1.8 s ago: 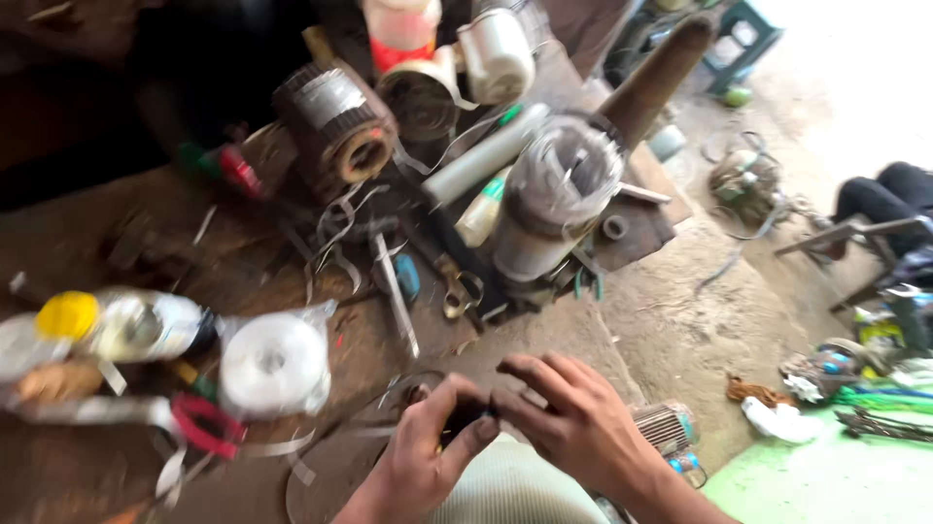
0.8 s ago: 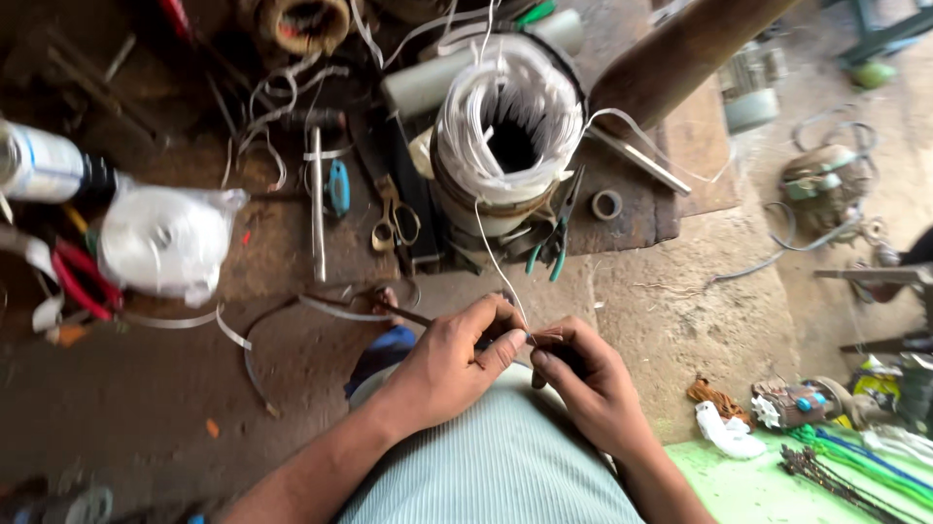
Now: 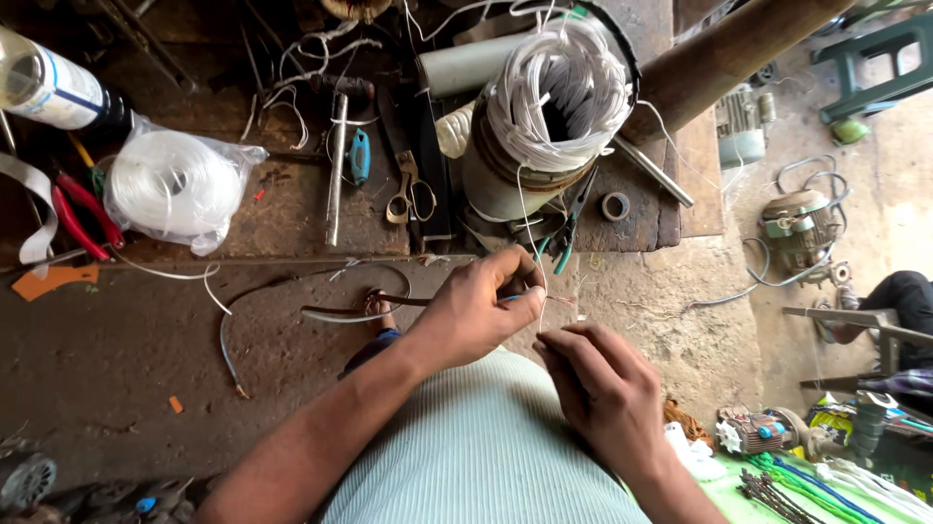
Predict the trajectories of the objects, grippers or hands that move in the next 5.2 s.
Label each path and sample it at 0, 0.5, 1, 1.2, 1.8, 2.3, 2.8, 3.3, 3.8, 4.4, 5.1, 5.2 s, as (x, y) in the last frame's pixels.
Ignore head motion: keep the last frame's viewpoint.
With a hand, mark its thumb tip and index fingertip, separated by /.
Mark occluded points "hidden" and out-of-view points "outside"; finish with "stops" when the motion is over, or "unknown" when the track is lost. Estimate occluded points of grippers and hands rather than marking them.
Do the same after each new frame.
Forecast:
dark flat cable with coloured wire ends: (382, 298) (352, 285) (358, 278) (356, 276) (355, 282) (357, 276) (371, 273) (373, 267) (374, 265) (381, 274) (377, 271) (374, 270)
thin white stator lead wire: (536, 262) (533, 252) (526, 250) (527, 250) (527, 246) (525, 252) (525, 252) (521, 252) stops
left hand: (542, 296)/(532, 288) (539, 296)/(530, 284) (527, 294)/(522, 279) (527, 292)/(523, 272) (525, 299)/(527, 273) (513, 294)/(516, 272) stops
right hand: (543, 348)/(546, 332) (533, 335)/(524, 343) (520, 327)/(515, 332) (545, 354)/(540, 342) (564, 264)/(570, 253) (553, 270)/(555, 262) (528, 289)/(527, 281) (516, 310)/(505, 303) (508, 325)/(498, 322) (516, 305)/(510, 302) (512, 327)/(500, 344) (517, 336)/(511, 340)

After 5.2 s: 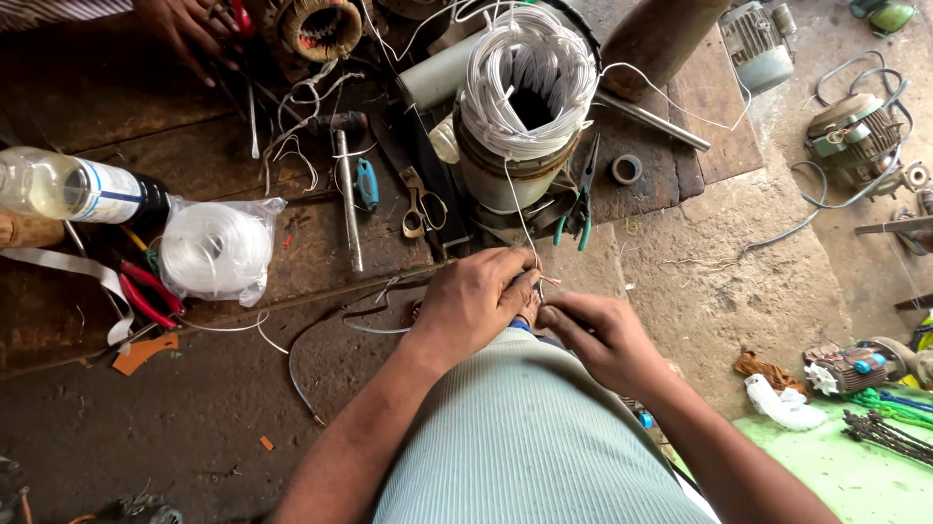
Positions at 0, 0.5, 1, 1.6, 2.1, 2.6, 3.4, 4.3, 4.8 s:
red-handled combination pliers: (143, 288) (143, 288) (143, 288) (143, 288) (143, 288) (133, 279) (139, 312) (629, 369) (643, 288)
green-handled needle-nose pliers: (582, 204) (582, 204) (582, 204) (582, 204) (572, 196) (651, 202) (583, 251) (430, 331) (456, 318)
dark flat cable with coloured wire ends: (391, 288) (392, 284) (392, 282) (361, 285) (354, 309) stops
thin white stator lead wire: (532, 245) (532, 244) (522, 239) (493, 230) stops
left hand: (536, 277)/(530, 263) (535, 283)/(530, 264) (527, 275)/(519, 266) (500, 296)/(486, 233) (377, 236)/(373, 236) (162, 255)/(130, 283) (110, 391)/(201, 368) (403, 319)/(425, 305) (471, 322)/(450, 339)
right hand: (551, 320)/(547, 325) (537, 317)/(527, 338) (532, 290)/(539, 274) (567, 217)/(564, 218) (544, 232)/(582, 200) (667, 202)/(662, 210) (638, 329)/(601, 284) (651, 391)/(643, 371) (639, 313)/(634, 310)

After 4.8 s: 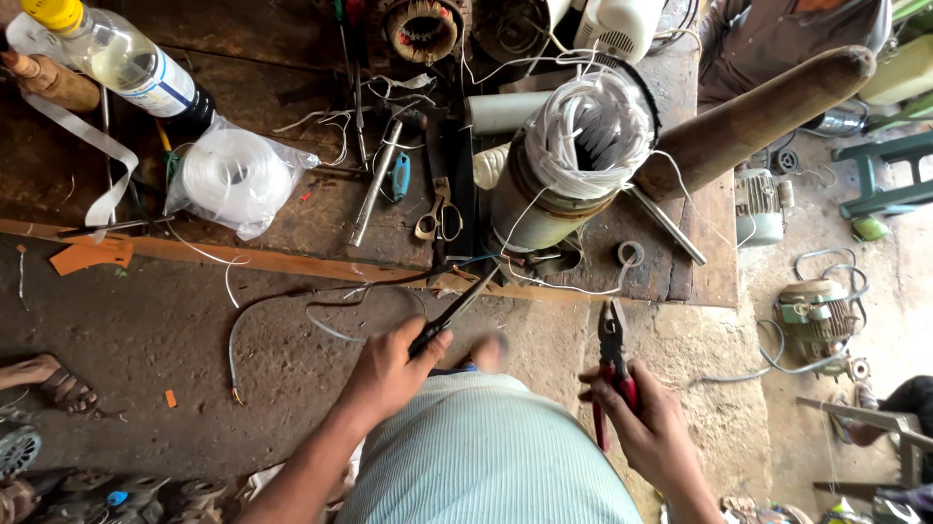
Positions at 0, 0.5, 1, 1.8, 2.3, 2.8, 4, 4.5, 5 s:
red-handled combination pliers: (612, 364) (581, 360) (577, 361) (576, 341) (572, 336) (571, 337) (572, 362) (584, 361) (582, 357)
green-handled needle-nose pliers: (445, 319) (456, 302) (433, 328) (445, 339) (453, 336) (453, 332) (466, 340) stops
dark flat cable with coloured wire ends: (372, 285) (372, 285) (372, 273) (350, 282) stops
thin white stator lead wire: (503, 252) (503, 252) (497, 263) (497, 276) (499, 274) (504, 272) (521, 277) stops
left hand: (445, 337)/(418, 348) (463, 316)/(442, 322) (430, 349)/(423, 330) (445, 360)/(422, 361) (452, 360)/(432, 358) (455, 352)/(446, 343) (459, 361)/(439, 352) stops
right hand: (601, 386)/(597, 382) (569, 390)/(576, 379) (568, 407)/(584, 393) (588, 401)/(600, 381) (588, 389)/(597, 358) (588, 381)/(601, 365) (590, 403)/(598, 390) (585, 435)/(608, 351) (578, 396)/(595, 367)

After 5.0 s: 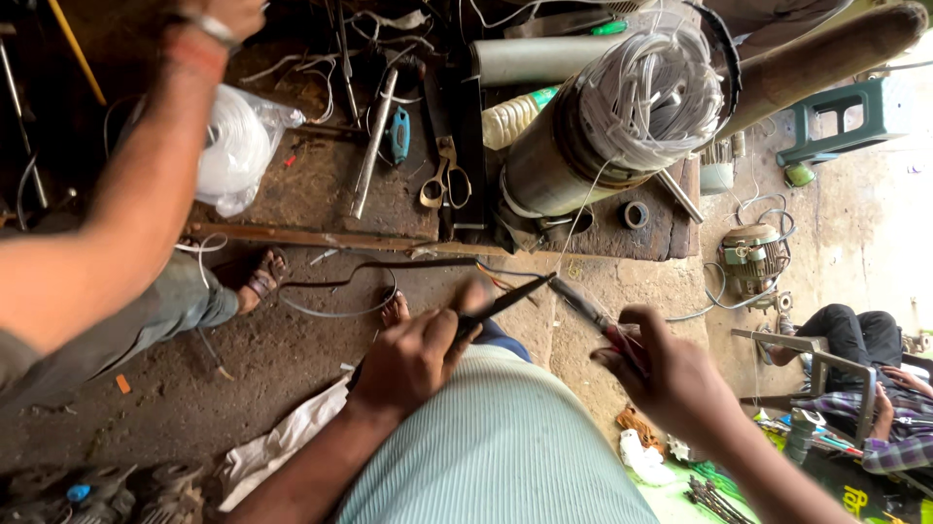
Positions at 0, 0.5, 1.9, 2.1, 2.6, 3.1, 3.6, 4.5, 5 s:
red-handled combination pliers: (604, 325) (597, 346) (610, 349) (653, 320) (594, 330) (595, 332) (591, 332) (643, 318) (595, 236)
green-handled needle-nose pliers: (488, 310) (489, 312) (480, 313) (478, 312) (482, 316) (483, 314) (481, 314) (421, 325) (474, 260)
dark flat cable with coloured wire ends: (370, 263) (372, 259) (377, 260) (375, 258) (376, 260) (376, 258) (379, 256) (379, 247) (379, 247)
thin white stator lead wire: (563, 255) (563, 253) (552, 254) (551, 252) (555, 258) (557, 256) (558, 257) (527, 232) (527, 232)
left hand: (475, 332)/(449, 327) (476, 334)/(451, 332) (471, 334)/(442, 335) (469, 334)/(439, 337) (471, 340)/(442, 339) (472, 338)/(443, 340) (472, 337)/(443, 336) (423, 339)/(412, 326) (481, 293)/(477, 276)
right hand: (600, 363)/(613, 332) (607, 394)/(611, 373) (609, 407)/(612, 362) (620, 389)/(648, 357) (591, 372)/(620, 371) (591, 378)/(618, 375) (590, 369)/(616, 367) (662, 341)/(633, 330) (606, 218)/(610, 206)

